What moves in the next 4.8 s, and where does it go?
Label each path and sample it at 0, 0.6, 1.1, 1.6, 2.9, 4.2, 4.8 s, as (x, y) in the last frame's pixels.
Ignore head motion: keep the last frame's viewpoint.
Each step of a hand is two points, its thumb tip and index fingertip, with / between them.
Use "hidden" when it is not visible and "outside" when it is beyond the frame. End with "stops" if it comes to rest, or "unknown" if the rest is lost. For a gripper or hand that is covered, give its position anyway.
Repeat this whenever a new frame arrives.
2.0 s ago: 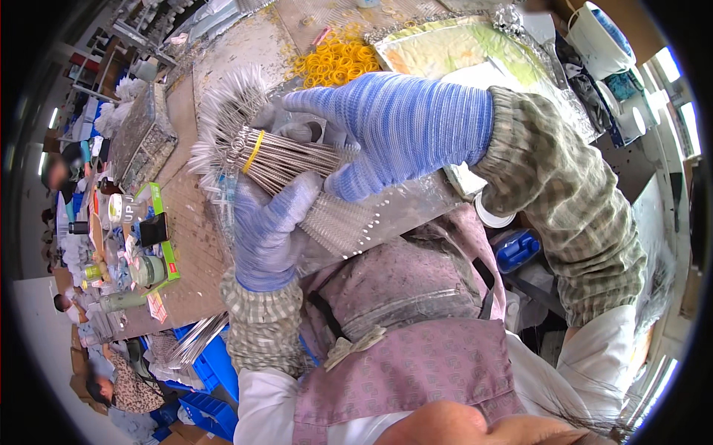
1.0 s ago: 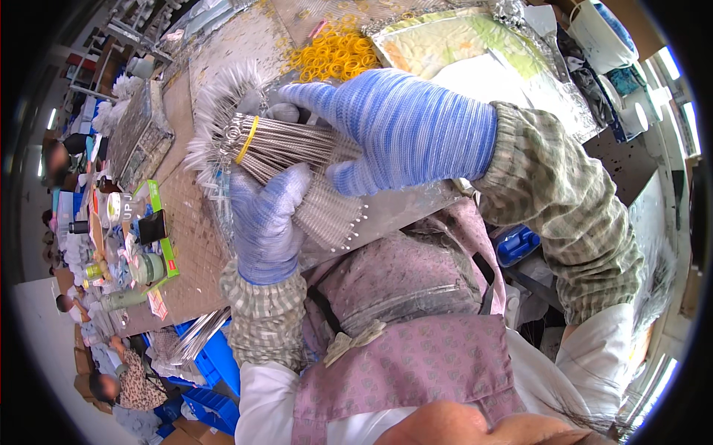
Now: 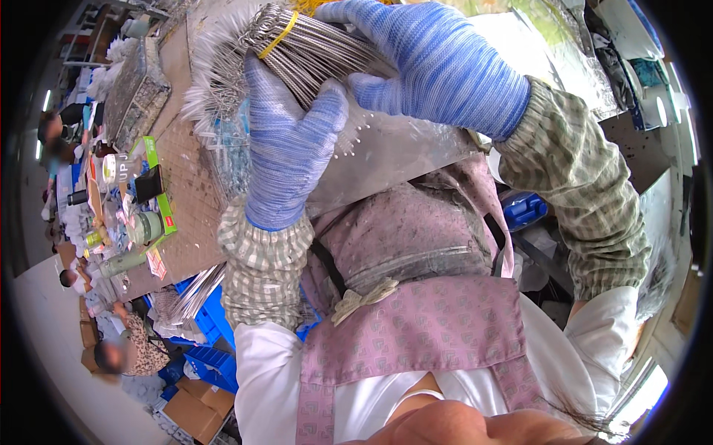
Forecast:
bundle of wire brushes with yellow band: (312, 58) (324, 51) (351, 55) hidden hidden (350, 149) (187, 44)
left hand: (337, 83)/(292, 35) (346, 79)/(304, 34) (368, 56)/(349, 8) (476, 12)/outside (481, 18)/outside (318, 146)/(345, 128) (162, 24)/(156, 28)
right hand: (358, 85)/(328, 13) (368, 74)/(341, 12) (389, 68)/(358, 3) (478, 44)/(478, 30) (474, 47)/(483, 46) (430, 97)/(427, 93) outside

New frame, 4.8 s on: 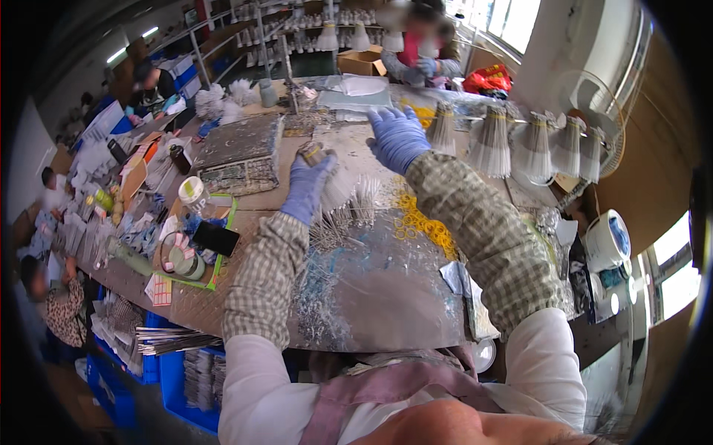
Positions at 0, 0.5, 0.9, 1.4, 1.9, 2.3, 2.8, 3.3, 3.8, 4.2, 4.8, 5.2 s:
bundle of wire brushes with yellow band: (329, 178) (340, 171) (339, 166) (349, 169) (381, 162) (403, 160) (393, 143) (393, 143) (388, 152) (383, 164) (371, 158) (372, 154)
thin metal rod: (468, 119) (463, 123) (466, 125) (452, 128) (475, 125) (476, 128) (461, 112) (467, 113) (466, 119) (505, 121) (510, 126) (493, 124)
bundle of wire brushes with yellow band: (441, 131) (441, 131) (441, 131) (430, 156) (416, 151) (419, 139) (411, 128) (411, 128) (406, 133) (406, 140) (394, 140) (394, 134)
bundle of wire brushes with yellow band: (491, 142) (491, 142) (491, 142) (491, 142) (491, 142) (491, 142) (491, 142) (491, 142) (486, 144) (466, 147) (435, 167) (429, 167)
bundle of wire brushes with yellow band: (533, 148) (533, 148) (533, 148) (533, 148) (533, 148) (533, 148) (533, 148) (533, 148) (538, 142) (536, 144) (505, 171) (484, 165)
bundle of wire brushes with yellow band: (567, 148) (567, 148) (567, 148) (567, 148) (567, 148) (567, 148) (567, 148) (567, 148) (566, 146) (568, 144) (579, 137) (579, 137)
left hand: (336, 156)/(322, 147) (342, 145)/(323, 131) (347, 149)/(320, 131) (360, 147)/(331, 125) (393, 151)/(360, 129) (413, 152)/(374, 127) (356, 116)/(342, 108) (341, 126)/(344, 113) (335, 135)/(337, 122) (336, 143)/(335, 131) (315, 135)/(319, 125) (308, 131)/(317, 125)
right hand: (371, 141)/(372, 117) (367, 141)/(368, 138) (367, 141)/(367, 139) (425, 126)/(436, 113) (422, 139)/(436, 129) (417, 144)/(425, 126) (527, 269)/(537, 238) (519, 206)/(528, 175) (482, 130)/(504, 116) (462, 143)/(491, 123) (521, 140)/(543, 131) (505, 141)/(525, 125)

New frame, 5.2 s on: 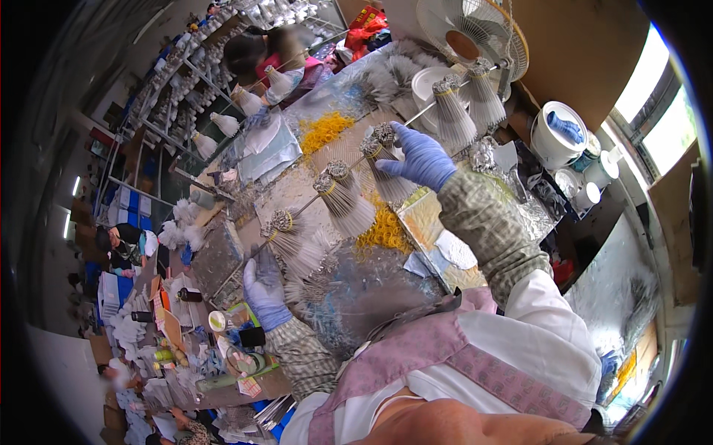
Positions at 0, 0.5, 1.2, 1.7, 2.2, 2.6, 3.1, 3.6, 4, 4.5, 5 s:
bundle of wire brushes with yellow band: (295, 245) (291, 246) (291, 247) (287, 244) (296, 243) (243, 258) (237, 378) outside outside hidden hidden
thin metal rod: (362, 159) (391, 133) (354, 161) (347, 164) (373, 156) (311, 181) (258, 304) (243, 427) outside outside outside
bundle of wire brushes with yellow band: (296, 225) (289, 227) (287, 226) (286, 224) (307, 221) (238, 227) (227, 352) outside outside hidden hidden
bundle of wire brushes with yellow band: (345, 202) (338, 204) (335, 207) (330, 206) (351, 200) (285, 222) (251, 347) outside outside outside outside
bundle of wire brushes with yellow band: (389, 167) (394, 172) (399, 167) (396, 166) (404, 171) (351, 183) (319, 285) (280, 403) outside outside hidden
bundle of wire brushes with yellow band: (452, 115) (441, 113) (439, 126) (438, 126) (447, 141) (404, 148) (366, 223) (284, 315) (236, 385) outside outside
bundle of wire brushes with yellow band: (485, 100) (491, 93) (473, 93) (453, 100) (484, 120) (449, 123) (408, 164) (299, 225) (213, 317) outside outside
left hand: (248, 261)/(250, 248) (244, 261)/(245, 248) (240, 261)/(245, 250) (237, 259)/(239, 247) (237, 249)/(240, 238) (186, 269)/(187, 261) (203, 391)/(202, 380) outside unknown
right hand: (382, 164)/(398, 122) (432, 111)/(454, 90) (470, 79)/(491, 68) (455, 96)/(474, 76) (501, 74)/(500, 80) (473, 71)/(470, 72) (397, 88)/(389, 94) (267, 138)/(252, 149) (156, 268)/(152, 275) (131, 384)/(132, 387) outside

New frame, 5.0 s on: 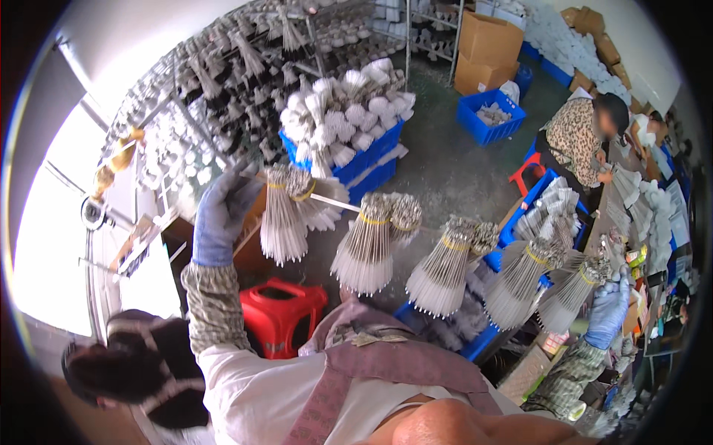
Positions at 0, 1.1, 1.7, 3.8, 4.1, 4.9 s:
bundle of wire brushes with yellow band: (282, 217) (311, 58) (412, 31) (364, 21) (362, 23) (351, 23)
thin metal rod: (432, 230) (405, 61) (479, 40) (398, 27) (390, 24) (382, 22)
bundle of wire brushes with yellow band: (315, 197) (332, 50) (428, 27) (369, 20) (366, 21) (352, 23)
bundle of wire brushes with yellow band: (368, 245) (367, 70) (454, 44) (382, 26) (379, 25) (365, 25)
bundle of wire brushes with yellow band: (443, 269) (420, 74) (487, 51) (397, 29) (392, 25) (377, 24)
bundle of wire brushes with yellow band: (520, 283) (468, 68) (518, 51) (414, 29) (407, 23) (389, 21)
bundle of wire brushes with yellow band: (570, 295) (500, 61) (538, 48) (429, 27) (419, 20) (399, 17)
left hand: (228, 175)/(242, 164) (267, 54)/(275, 52) (394, 12)/(396, 12) (350, 33)/(349, 32) (353, 24)/(353, 23) (342, 33)/(341, 33)
right hand: (625, 280)/(621, 268) (580, 107)/(574, 103) (599, 92)/(596, 89) (450, 26)/(447, 29) (440, 26)/(437, 29) (411, 16)/(410, 19)

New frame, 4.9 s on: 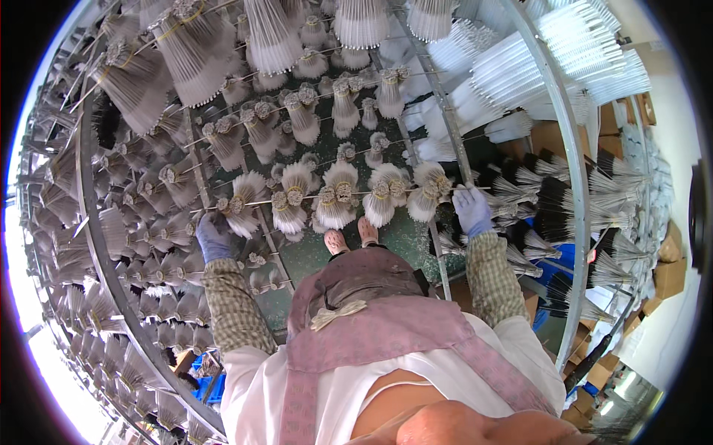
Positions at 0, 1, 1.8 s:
thin metal rod: (359, 194) (323, 176) (320, 173)
bundle of wire brushes with yellow band: (289, 209) (296, 195) (296, 192)
bundle of wire brushes with yellow band: (334, 205) (337, 181) (337, 178)
bundle of wire brushes with yellow band: (381, 200) (379, 167) (379, 164)
bundle of wire brushes with yellow band: (427, 195) (418, 153) (418, 152)
right hand: (473, 186)/(465, 182) (460, 139)/(455, 139) (461, 139)/(455, 138)

